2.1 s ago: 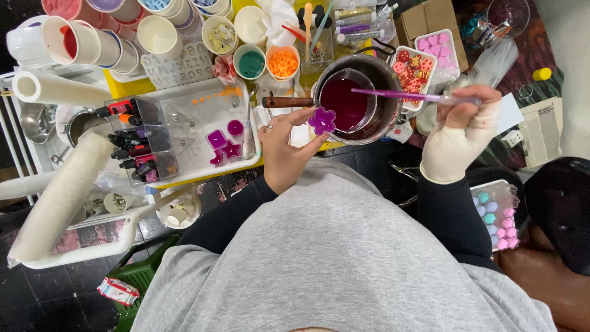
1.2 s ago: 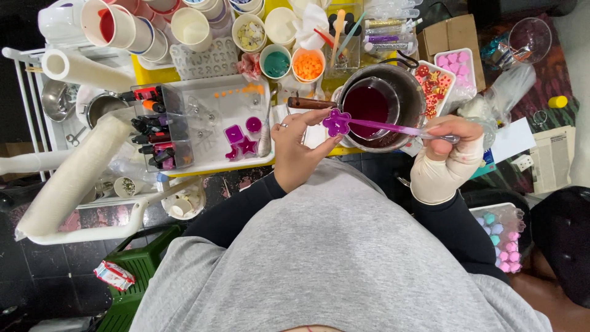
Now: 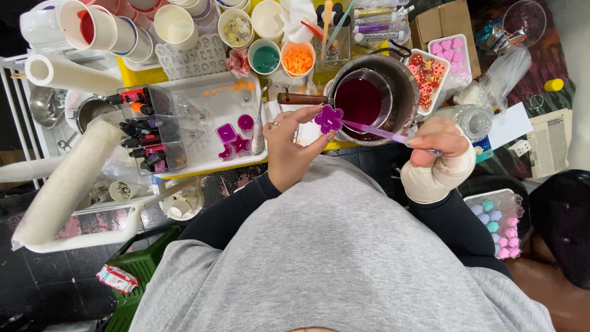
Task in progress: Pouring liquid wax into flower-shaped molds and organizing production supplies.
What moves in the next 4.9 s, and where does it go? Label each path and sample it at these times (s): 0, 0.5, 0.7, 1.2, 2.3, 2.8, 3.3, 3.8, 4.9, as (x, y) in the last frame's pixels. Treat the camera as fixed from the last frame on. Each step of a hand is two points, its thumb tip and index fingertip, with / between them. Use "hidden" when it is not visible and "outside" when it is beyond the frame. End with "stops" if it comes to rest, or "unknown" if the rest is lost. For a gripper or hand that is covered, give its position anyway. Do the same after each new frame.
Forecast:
plastic pipette: (391, 136) (389, 144) (383, 149) (370, 142) (393, 104) (391, 102) (388, 100) (390, 101) (404, 119)
right hand: (407, 156)/(421, 143) (404, 171)/(416, 151) (394, 177)/(410, 155) (380, 170)/(400, 148) (406, 98)/(409, 98) (400, 97)/(405, 101) (390, 95)/(402, 92) (395, 100)/(405, 94) (444, 134)/(446, 122)

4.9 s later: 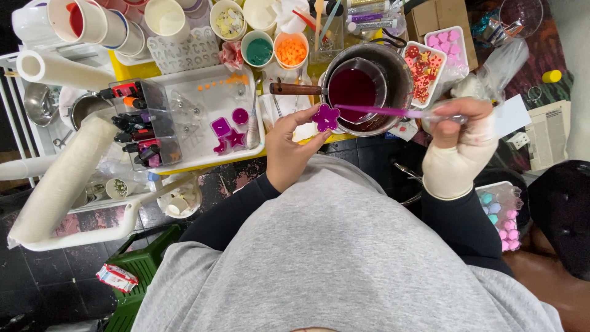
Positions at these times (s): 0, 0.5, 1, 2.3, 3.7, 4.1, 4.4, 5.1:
plastic pipette: (402, 113) (385, 119) (389, 122) (370, 131) (352, 109) (410, 90) (426, 92) (406, 93)
flower-shaped mold: (325, 117) (322, 118) (323, 119) (320, 120) (264, 123) (226, 111) (218, 99) (218, 100)
left hand: (328, 134)/(318, 105) (326, 133)/(314, 108) (326, 134)/(315, 107) (323, 134)/(311, 109) (272, 134)/(258, 113) (238, 122)/(219, 105) (229, 109)/(212, 95) (227, 109)/(214, 95)
right hand: (443, 127)/(445, 115) (411, 128)/(417, 119) (416, 129)/(424, 123) (381, 152)/(397, 135) (385, 121)/(391, 106) (458, 93)/(460, 88) (461, 91)/(464, 93) (437, 86)/(438, 90)

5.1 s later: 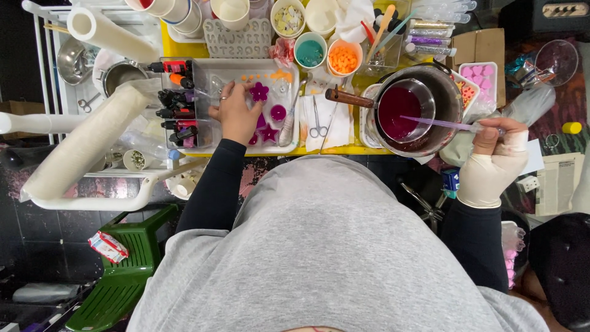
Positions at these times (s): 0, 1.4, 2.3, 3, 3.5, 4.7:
plastic pipette: (452, 124) (445, 126) (435, 126) (426, 129) (435, 124) (440, 135)
small clear mold: (282, 89) (286, 87) (296, 113) (286, 120) (237, 133) hidden
left hand: (261, 104)/(252, 89) (292, 99)/(274, 79) (278, 102)/(299, 100) (304, 131)/(288, 101) (254, 137)/(234, 120) (243, 114)/(239, 91)
right hand: (487, 125)/(484, 128) (465, 133)/(472, 131) (460, 131)/(466, 130) (449, 135)/(456, 133) (446, 132)/(455, 130) (446, 148)/(448, 144)

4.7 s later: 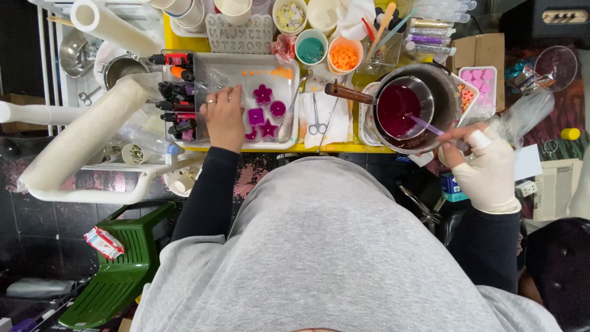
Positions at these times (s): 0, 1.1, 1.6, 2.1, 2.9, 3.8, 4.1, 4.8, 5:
plastic pipette: (438, 132) (432, 133) (428, 131) (430, 131) (429, 115) (427, 117) (427, 117) (456, 122) (464, 130)
heart-shaped mold: hidden (311, 126) (319, 132) (329, 136) (330, 140) (336, 142) (336, 143) (355, 136) (366, 140)
left hand: (242, 110)/(238, 86) (306, 134)/(310, 103) (315, 143)/(323, 115) (331, 155)/(332, 110) (337, 158)/(339, 114) (338, 161)/(341, 115) (338, 161)/(341, 114) (353, 155)/(352, 127) (362, 157)/(363, 128)
right hand: (444, 146)/(446, 141) (446, 140)/(451, 136) (437, 141)/(441, 132) (446, 145)/(458, 140) (460, 124)/(459, 124) (454, 130)/(451, 118) (458, 130)/(454, 116) (488, 128)/(485, 126) (503, 134)/(496, 131)

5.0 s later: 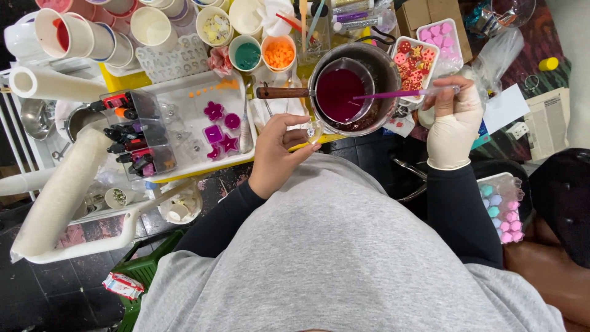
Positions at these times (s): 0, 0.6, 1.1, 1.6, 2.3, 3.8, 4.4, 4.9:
plastic pipette: (407, 93) (453, 85) (422, 117) (374, 140) (358, 143) (348, 144) (337, 144) (346, 148)
heart-shaped mold: (313, 129) (332, 121) (336, 126) (320, 131) (313, 129) (306, 132) (309, 133) (311, 132)
left hand: (315, 147)/(308, 119) (336, 138)/(327, 107) (342, 141)/(331, 113) (328, 147)/(311, 122) (318, 145)/(303, 120) (315, 149)/(298, 121) (318, 151)/(303, 124) (319, 151)/(304, 122)
right hand: (443, 88)/(439, 85) (513, 83)/(496, 80) (473, 130)/(468, 105) (396, 164)/(401, 143) (368, 167)/(380, 148) (357, 166)/(368, 145) (332, 173)/(348, 144) (346, 173)/(359, 148)

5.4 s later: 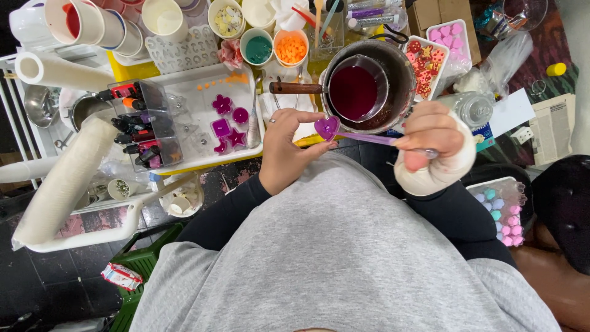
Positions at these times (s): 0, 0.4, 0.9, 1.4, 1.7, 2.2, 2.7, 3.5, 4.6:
plastic pipette: (389, 141) (435, 97) (390, 84) (389, 89) (393, 88) (403, 93) (402, 94) stops
heart-shaped mold: (326, 127) (313, 122) (280, 128) (269, 126) (246, 124) (196, 111) (201, 100) stops
small clear mold: hidden hidden hidden hidden hidden hidden hidden (180, 100) (192, 113)
left hand: (333, 147)/(321, 118) (320, 141)/(309, 110) (283, 150)/(277, 111) (272, 144)/(265, 111) (252, 136)/(243, 109) (202, 121)/(190, 102) (210, 109)/(196, 93) (190, 109)/(180, 97) (201, 111)/(197, 111)
right hand: (395, 163)/(405, 143) (472, 110)/(476, 94) (401, 84)/(406, 78) (400, 94)/(407, 86) (406, 89)/(410, 84) (418, 94)/(420, 90) (417, 94)/(420, 93) (415, 93)/(417, 90) (412, 91)/(416, 87)

